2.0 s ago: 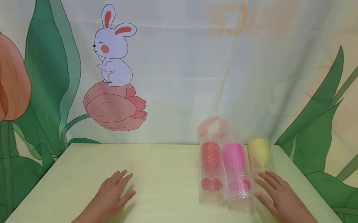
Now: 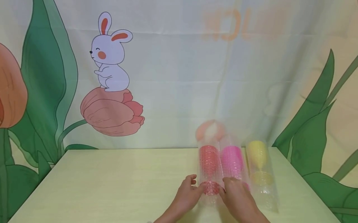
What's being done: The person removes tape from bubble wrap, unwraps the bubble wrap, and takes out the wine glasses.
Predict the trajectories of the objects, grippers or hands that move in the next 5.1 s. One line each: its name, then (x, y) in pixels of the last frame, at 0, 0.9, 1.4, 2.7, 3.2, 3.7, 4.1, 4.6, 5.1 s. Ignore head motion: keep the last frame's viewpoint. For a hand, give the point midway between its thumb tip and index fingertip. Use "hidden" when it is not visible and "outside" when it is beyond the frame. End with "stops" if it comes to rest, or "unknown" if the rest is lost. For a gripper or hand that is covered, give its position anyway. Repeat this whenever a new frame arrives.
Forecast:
red plastic wine glass: (209, 169) (206, 171) (199, 174) (194, 181) (195, 183) (196, 183) (195, 186) (194, 188) (193, 189)
clear bubble wrap sheet: (210, 174) (206, 175) (200, 177) (194, 183) (196, 185) (197, 185) (197, 187) stops
left hand: (195, 171) (195, 174) (193, 178) (187, 178) (189, 175) (187, 177) (190, 179) (189, 176) (188, 176)
right hand: (213, 180) (207, 184) (201, 188) (199, 182) (195, 182) (196, 185) (198, 187) (196, 179) (199, 182)

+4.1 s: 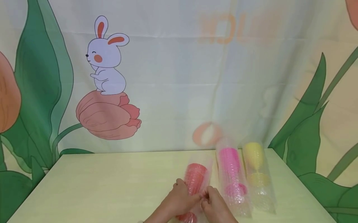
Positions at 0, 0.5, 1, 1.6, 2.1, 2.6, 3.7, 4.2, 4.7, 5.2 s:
red plastic wine glass: (192, 189) (192, 190) (190, 191) (189, 193) (188, 196) (188, 198) (188, 202) stops
clear bubble wrap sheet: (195, 190) (195, 190) (194, 191) (194, 193) (193, 194) (191, 195) (191, 197) stops
left hand: (188, 181) (186, 179) (185, 179) (185, 177) (185, 178) (182, 175) (184, 180) stops
right hand: (196, 190) (193, 182) (197, 185) (197, 185) (194, 185) (195, 184) (197, 188) (195, 186) (195, 184) (193, 183)

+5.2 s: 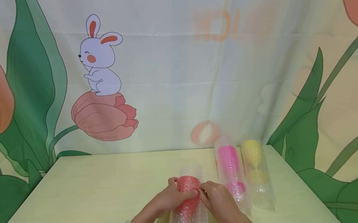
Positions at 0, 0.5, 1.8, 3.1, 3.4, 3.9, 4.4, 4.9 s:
right hand: (192, 182) (195, 183) (192, 184) (191, 182) (186, 182) (185, 181) (188, 181) (191, 177)

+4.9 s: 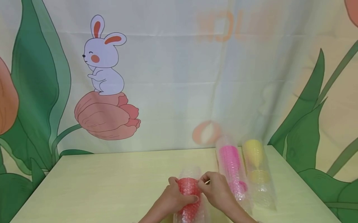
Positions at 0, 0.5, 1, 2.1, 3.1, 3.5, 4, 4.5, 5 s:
red plastic wine glass: (189, 204) (187, 203) (184, 203) (181, 203) (181, 203) (180, 203) (180, 202) (178, 202) (175, 201)
left hand: (181, 180) (179, 182) (176, 180) (174, 180) (176, 181) (175, 177) (177, 178) (176, 178) (174, 179)
right hand: (193, 177) (194, 174) (190, 173) (195, 172) (197, 189) (194, 190) (192, 190) (190, 188) (187, 187)

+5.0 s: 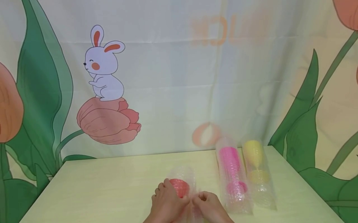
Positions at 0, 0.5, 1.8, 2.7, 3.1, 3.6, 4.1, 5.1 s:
red plastic wine glass: (176, 203) (172, 202) (166, 201) (157, 200) (156, 199) (153, 199) (148, 199) (140, 201)
clear bubble wrap sheet: (185, 199) (184, 198) (182, 198) (179, 197) (179, 197) (177, 197) (174, 197) (171, 198)
left hand: (175, 181) (176, 180) (166, 180) (154, 179) (158, 175) (161, 179) (154, 184) (143, 184)
right hand: (187, 189) (186, 186) (187, 187) (190, 184) (191, 184) (192, 185) (196, 186) (195, 187)

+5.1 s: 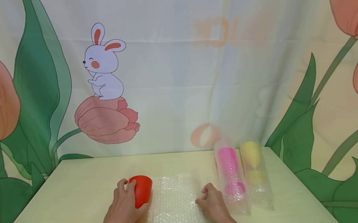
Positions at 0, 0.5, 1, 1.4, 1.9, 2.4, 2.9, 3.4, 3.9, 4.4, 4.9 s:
red plastic wine glass: (138, 201) (133, 201) (129, 200) (125, 201) (124, 202) (124, 202) (124, 203) (121, 203) (119, 204) (115, 203) (113, 204)
clear bubble wrap sheet: (169, 198) (167, 199) (165, 199) (164, 198) (163, 198) (163, 199) stops
left hand: (141, 184) (133, 187) (129, 185) (128, 188) (126, 191) (125, 191) (125, 191) (122, 192) (120, 192) (119, 191) (115, 195)
right hand: (193, 187) (193, 188) (193, 187) (193, 185) (193, 183) (193, 178) (188, 182) (177, 190) (167, 200) (167, 200) (158, 199)

